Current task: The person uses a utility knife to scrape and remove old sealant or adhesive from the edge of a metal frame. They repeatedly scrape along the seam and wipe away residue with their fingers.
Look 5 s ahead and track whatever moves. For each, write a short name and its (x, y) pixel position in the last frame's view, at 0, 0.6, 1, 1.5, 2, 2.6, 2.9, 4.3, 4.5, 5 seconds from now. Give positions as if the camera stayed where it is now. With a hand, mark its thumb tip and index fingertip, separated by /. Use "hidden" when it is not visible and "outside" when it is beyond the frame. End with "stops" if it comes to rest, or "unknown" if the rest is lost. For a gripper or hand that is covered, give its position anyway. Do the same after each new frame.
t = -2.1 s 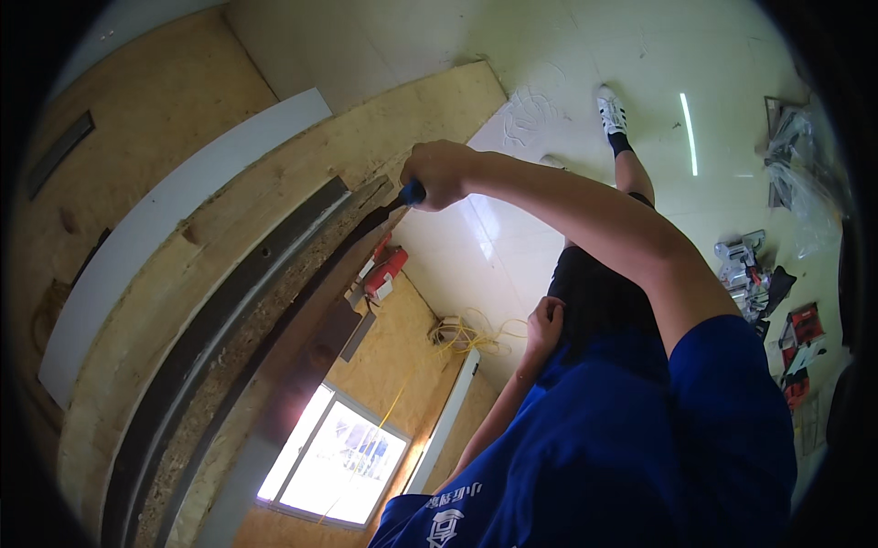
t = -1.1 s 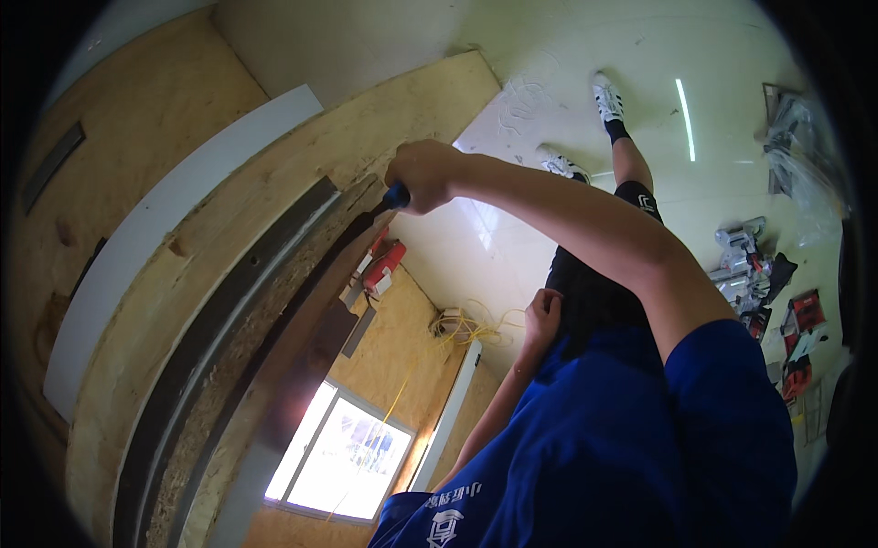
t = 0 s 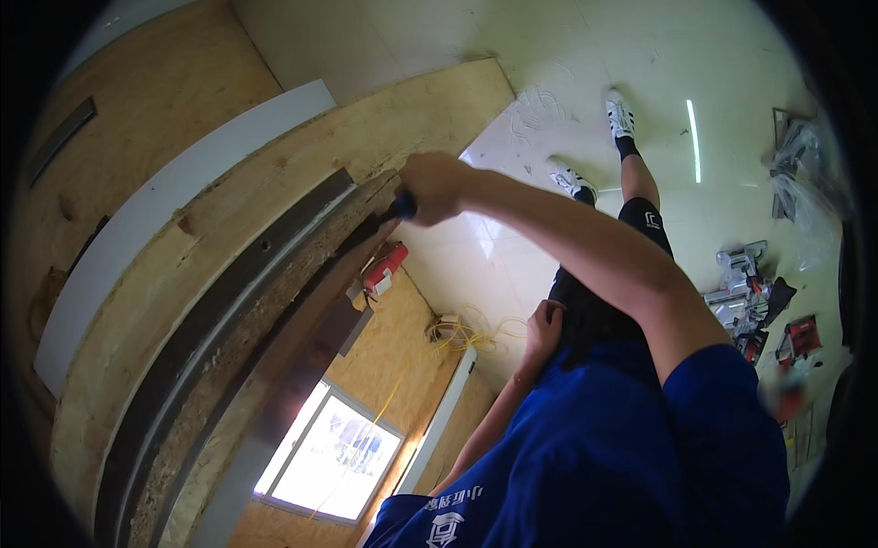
blue-handled scraper with flat metal blade: (387, 215) (387, 221) (383, 222) (379, 234) (374, 252) (367, 259) (367, 266) (414, 344) (407, 353) (431, 344)
left hand: (557, 310)/(559, 307) (557, 307)/(559, 305) (556, 309)/(560, 307) (560, 306)/(561, 303) (558, 311)/(562, 305) (557, 315)/(563, 310) (557, 315)/(563, 309) (439, 342)/(441, 309) (418, 349)/(417, 326) (433, 341)/(436, 333)
right hand: (416, 211)/(424, 203) (408, 221)/(414, 214) (403, 218)/(413, 209) (392, 235)/(395, 223) (399, 248)/(405, 236) (380, 247)/(365, 247) (383, 259)/(370, 257) (444, 343)/(439, 327) (437, 369)/(423, 354) (362, 188)/(371, 187)

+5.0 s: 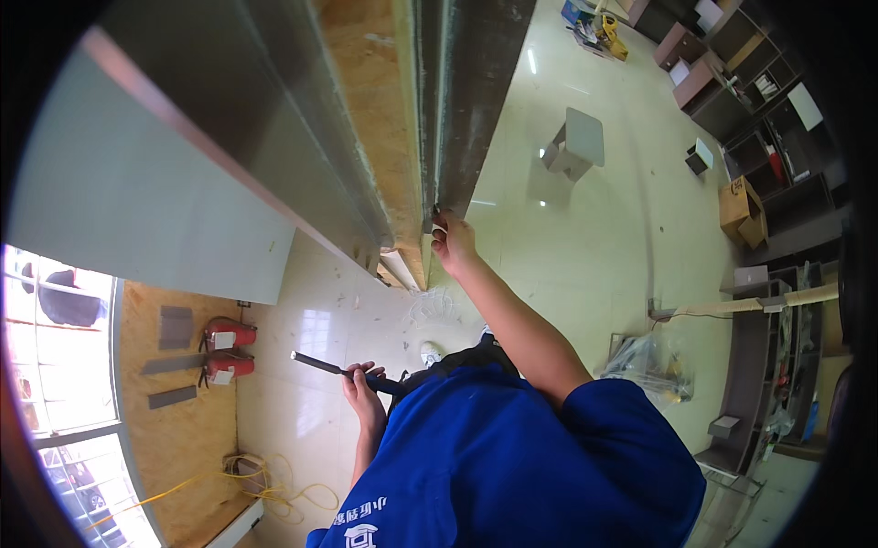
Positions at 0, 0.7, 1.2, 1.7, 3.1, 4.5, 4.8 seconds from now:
right hand: (441, 214)/(441, 218) (450, 206)/(455, 205) (446, 207)/(449, 210) (445, 197)/(447, 202) (444, 182)/(448, 191) stops

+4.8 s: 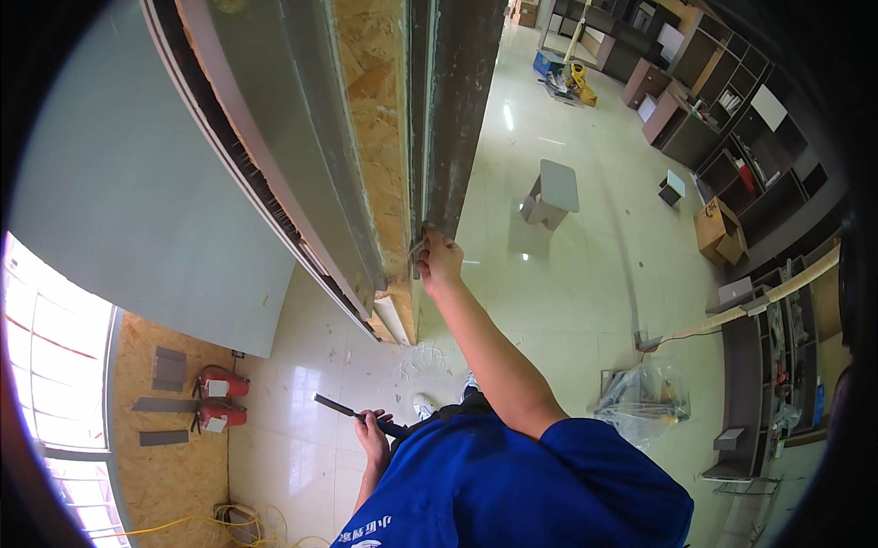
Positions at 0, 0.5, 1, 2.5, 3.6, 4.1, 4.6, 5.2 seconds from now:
blue-handled scraper with flat metal blade: (361, 418) (360, 415) (361, 412) (369, 402) (418, 290) (409, 281) (411, 285) (415, 287)
left hand: (369, 412)/(371, 411) (367, 411)/(369, 410) (369, 409)/(371, 408) (381, 403)/(381, 404) (440, 291)/(434, 286) (430, 283)/(428, 283) stops
right hand: (428, 231)/(430, 240) (429, 232)/(427, 237) (425, 229)/(425, 238) (426, 274)/(421, 272) (453, 306)/(454, 319) (444, 286)/(441, 296) (444, 289)/(436, 298) (442, 287)/(434, 294)

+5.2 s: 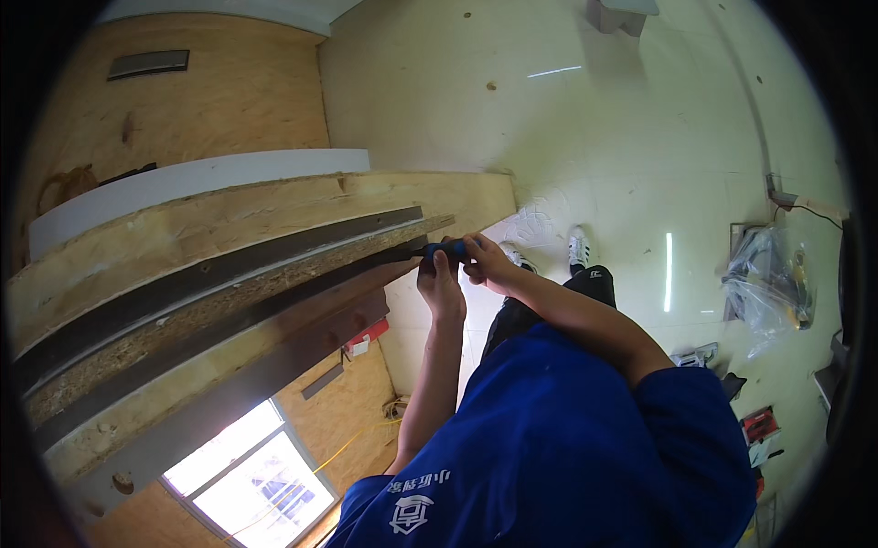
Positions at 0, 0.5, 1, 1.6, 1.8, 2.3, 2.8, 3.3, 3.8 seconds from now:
blue-handled scraper with flat metal blade: (428, 251) (423, 254) (414, 257) (395, 269) (403, 271) (410, 274) (421, 324) (416, 327) (413, 328)
left hand: (435, 250)/(441, 241) (431, 254)/(434, 246) (423, 258)/(422, 251) (404, 271)/(406, 261) (415, 272)/(420, 262) (425, 277)/(427, 270) (433, 341)/(433, 336) (420, 345)/(422, 339) (412, 342)/(411, 340)
right hand: (466, 231)/(461, 238) (460, 236)/(454, 245) (452, 243)/(446, 252) (434, 251)/(425, 261) (443, 256)/(438, 267) (448, 266)/(444, 274) (365, 264)/(363, 256) (375, 248)/(375, 249) (385, 249)/(383, 255)

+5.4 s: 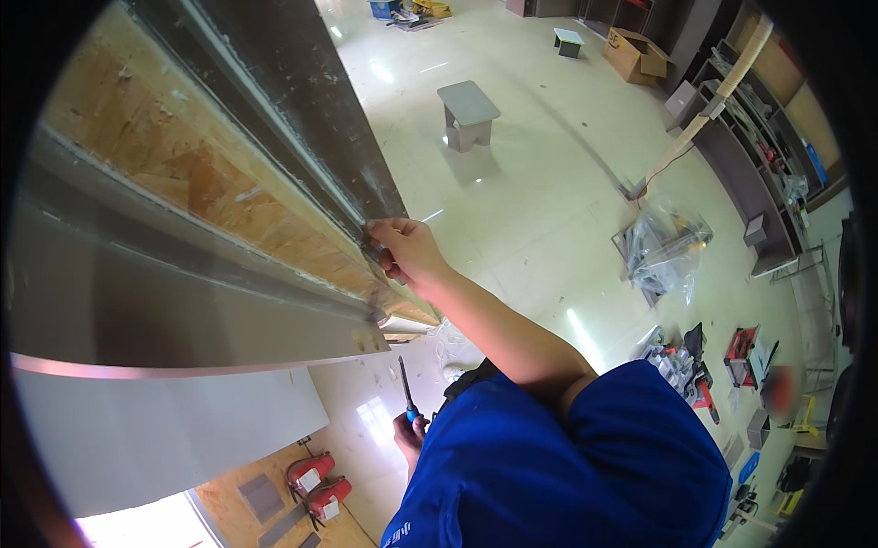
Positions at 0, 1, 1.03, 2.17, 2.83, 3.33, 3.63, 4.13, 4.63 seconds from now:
blue-handled scraper with flat metal blade: (409, 401) (424, 394) (427, 391) (393, 289) (396, 289) (399, 288) (398, 282) stops
left hand: (415, 416)/(412, 417) (428, 408)/(422, 408) (429, 405)/(423, 404) (417, 280)/(407, 282) stops
right hand: (372, 226)/(374, 236) (489, 271)/(499, 275) (488, 281)/(500, 281) (428, 285)/(433, 299) (430, 282)/(430, 293) (428, 283)/(429, 291) (429, 280)/(427, 289) stops

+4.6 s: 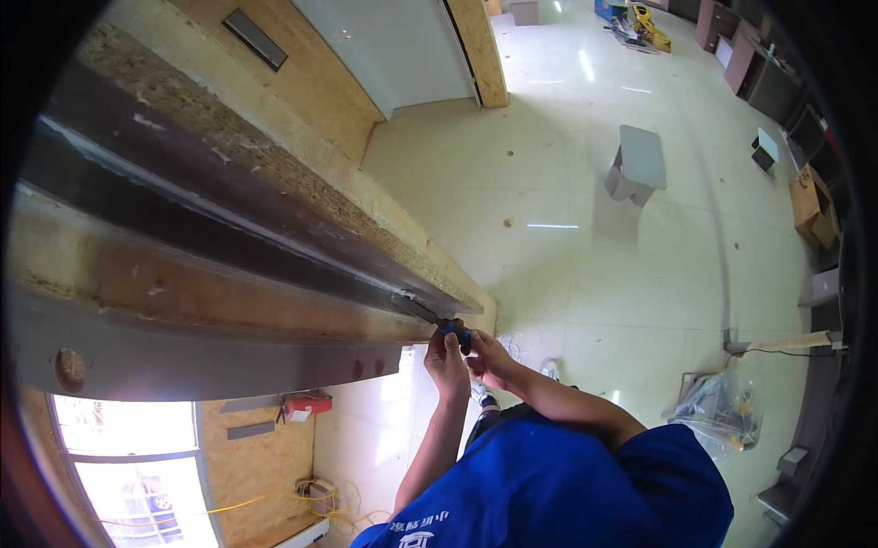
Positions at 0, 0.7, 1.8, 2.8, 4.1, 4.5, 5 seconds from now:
blue-handled scraper with flat metal blade: (439, 322) (437, 323) (438, 393) (461, 341) (450, 326) (446, 332) (446, 339)
left hand: (451, 335)/(455, 325) (445, 337)/(453, 328) (440, 411)/(442, 396) (461, 365)/(462, 355) (445, 396)/(452, 393) (448, 401)/(454, 397) (444, 405)/(450, 402)
right hand: (477, 333)/(469, 340) (472, 338)/(467, 343) (416, 294)/(416, 308) (503, 346)/(491, 349) (484, 335)/(473, 355) (481, 340)/(468, 361) (481, 344)/(465, 365)

